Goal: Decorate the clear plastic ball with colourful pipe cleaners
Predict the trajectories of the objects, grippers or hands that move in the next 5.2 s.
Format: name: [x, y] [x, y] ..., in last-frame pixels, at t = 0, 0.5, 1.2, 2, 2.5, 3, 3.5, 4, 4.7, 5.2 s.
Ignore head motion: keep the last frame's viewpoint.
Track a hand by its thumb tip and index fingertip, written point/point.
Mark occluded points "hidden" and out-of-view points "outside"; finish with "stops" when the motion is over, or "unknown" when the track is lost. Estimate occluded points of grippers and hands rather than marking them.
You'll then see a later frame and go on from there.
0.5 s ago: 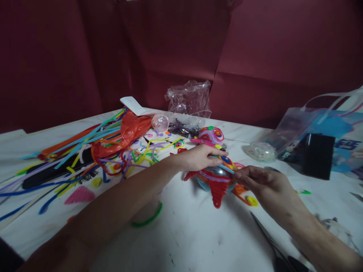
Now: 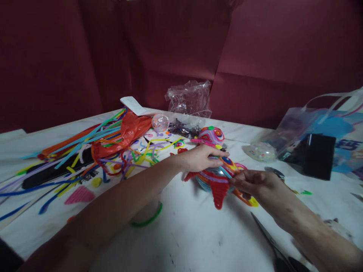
light blue pipe cleaner: [220, 168] [220, 166] [219, 162] [219, 161] [219, 160] [219, 161] stops
left hand: [222, 164]/[229, 156] [222, 164]/[230, 156] [225, 167]/[231, 157] [222, 172]/[231, 159] [222, 172]/[231, 158] [224, 169]/[231, 159] [226, 170]/[231, 158] [231, 176]/[232, 159] [229, 172]/[232, 161] [231, 173]/[233, 161]
right hand: [227, 180]/[237, 190] [228, 179]/[243, 191] [229, 182]/[242, 192] [229, 181]/[241, 193] [230, 182]/[244, 197] [231, 180]/[244, 198] [230, 181]/[241, 195] [232, 185]/[241, 195] [231, 185]/[236, 196] [232, 184]/[236, 196]

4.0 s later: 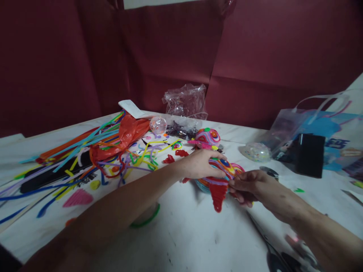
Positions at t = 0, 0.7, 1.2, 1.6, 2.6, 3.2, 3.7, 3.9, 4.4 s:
left hand: [226, 176]/[227, 160] [223, 172]/[227, 161] [225, 173]/[228, 162] [225, 173]/[227, 162] [229, 174]/[228, 161] [219, 169]/[224, 158] [215, 164]/[215, 166] stops
right hand: [226, 184]/[235, 194] [225, 184]/[231, 195] [226, 183]/[231, 195] [226, 181]/[232, 196] [226, 172]/[216, 157] [227, 173]/[217, 160] stops

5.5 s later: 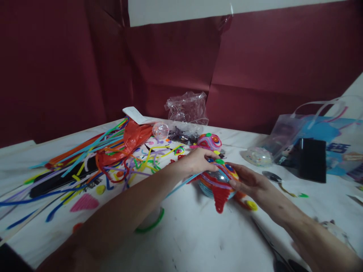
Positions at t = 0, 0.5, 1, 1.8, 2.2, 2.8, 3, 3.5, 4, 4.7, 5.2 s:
left hand: [218, 171]/[221, 159] [219, 171]/[222, 160] [219, 171]/[223, 160] [220, 170]/[222, 160] [220, 169]/[223, 161] [221, 169]/[224, 160] [221, 169]/[224, 160] [221, 169]/[223, 160] [222, 170]/[224, 161] [223, 169]/[226, 162] [219, 173]/[217, 174]
right hand: [228, 178]/[221, 166] [230, 179]/[221, 164] [231, 180]/[222, 165] [231, 184]/[219, 166] [232, 185]/[222, 167] [231, 186]/[224, 169] [232, 186]/[224, 170] [230, 180]/[222, 171] [227, 177]/[225, 171] [228, 175]/[229, 170] [230, 174]/[232, 172]

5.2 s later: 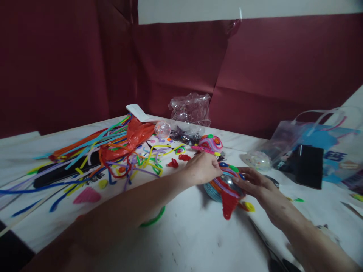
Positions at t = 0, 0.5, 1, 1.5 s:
right hand: [231, 175]/[233, 173] [233, 176]/[233, 174] [236, 179]/[237, 178] [240, 185]/[237, 179]

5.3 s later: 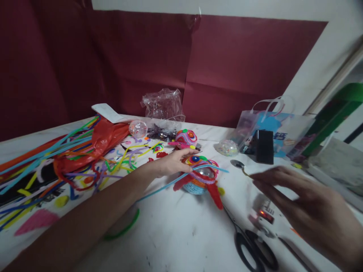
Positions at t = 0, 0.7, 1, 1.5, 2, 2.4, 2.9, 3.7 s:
clear decorated ball with red fins: [199, 175] [197, 176] [197, 177] [196, 176] [196, 175] [194, 175] [192, 175] [191, 175]
light blue pipe cleaner: [183, 176] [177, 181] [179, 181] [176, 181] [175, 179] [170, 177] [197, 167] [196, 167]
left hand: [194, 173]/[201, 153] [194, 173]/[201, 154] [193, 173]/[211, 163] [188, 171]/[208, 168] [185, 170]/[204, 168] [194, 169]/[200, 167] [193, 164]/[195, 167] [191, 162]/[190, 167]

